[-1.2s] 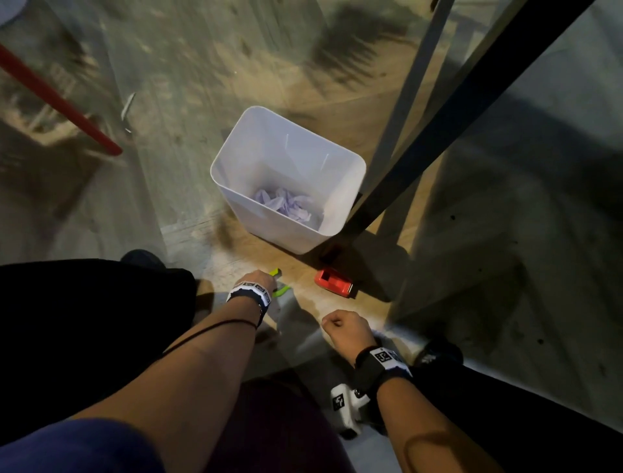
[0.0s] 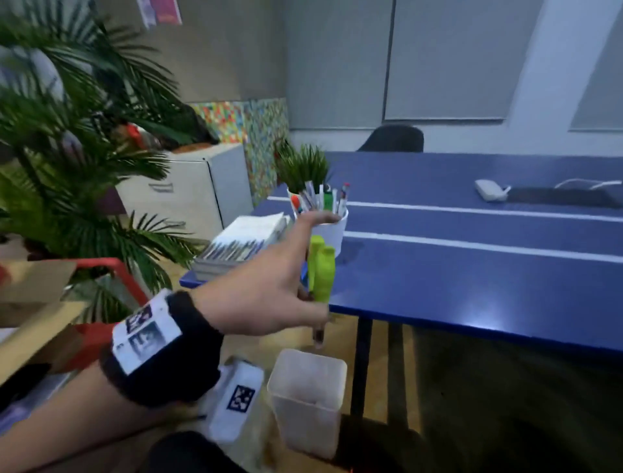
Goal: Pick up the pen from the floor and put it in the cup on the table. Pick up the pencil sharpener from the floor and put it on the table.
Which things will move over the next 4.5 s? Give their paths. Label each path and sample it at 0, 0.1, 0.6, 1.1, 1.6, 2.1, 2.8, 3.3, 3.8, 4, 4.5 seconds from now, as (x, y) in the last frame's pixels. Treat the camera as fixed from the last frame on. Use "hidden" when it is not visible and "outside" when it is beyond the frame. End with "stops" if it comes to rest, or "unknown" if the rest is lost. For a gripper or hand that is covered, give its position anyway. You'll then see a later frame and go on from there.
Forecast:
red plastic pencil sharpener: outside outside outside outside outside outside outside outside (347, 443) (342, 413) (331, 343)

